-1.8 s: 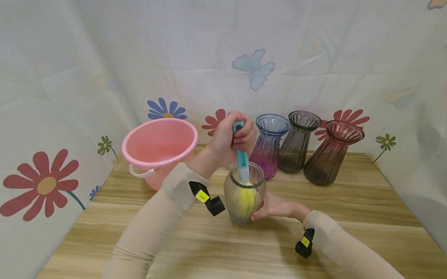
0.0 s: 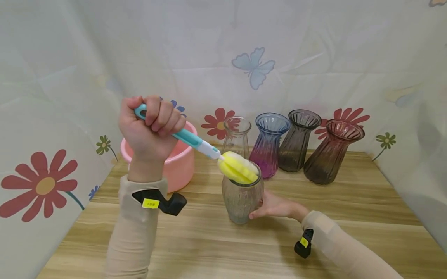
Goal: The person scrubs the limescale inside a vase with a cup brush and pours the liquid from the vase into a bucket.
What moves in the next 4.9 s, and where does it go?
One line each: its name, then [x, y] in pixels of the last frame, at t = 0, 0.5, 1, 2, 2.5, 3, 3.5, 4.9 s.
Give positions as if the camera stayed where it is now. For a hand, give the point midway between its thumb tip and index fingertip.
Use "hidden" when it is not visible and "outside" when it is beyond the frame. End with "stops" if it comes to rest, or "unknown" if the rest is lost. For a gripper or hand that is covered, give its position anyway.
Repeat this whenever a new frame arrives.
cup brush with yellow sponge head and teal handle: [203, 146] [163, 131] [182, 161] [190, 182] [186, 191] stops
rounded ribbed clear gray glass vase: [243, 195] [244, 194] [244, 194] [244, 193] [243, 194] [243, 193] [243, 192] [237, 186]
left hand: [151, 112] [102, 91] [183, 109] [229, 156] [223, 170] [224, 171] [227, 174] [131, 142]
right hand: [249, 197] [250, 198] [249, 198] [250, 198] [249, 198] [249, 197] [248, 198] [246, 186]

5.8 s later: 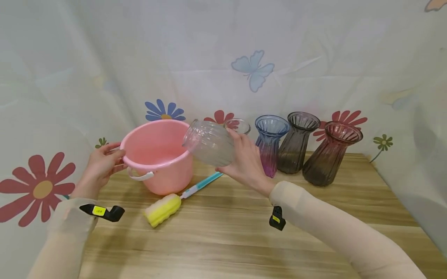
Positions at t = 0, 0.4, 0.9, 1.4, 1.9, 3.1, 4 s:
rounded ribbed clear gray glass vase: [212, 143] [210, 137] [208, 125] [209, 124] [206, 126] [236, 174] [275, 181]
left hand: [130, 147] [130, 147] [130, 147] [130, 147] [130, 143] [229, 178] [263, 182]
right hand: [225, 150] [215, 140] [212, 123] [213, 125] [219, 133] [245, 177] [280, 182]

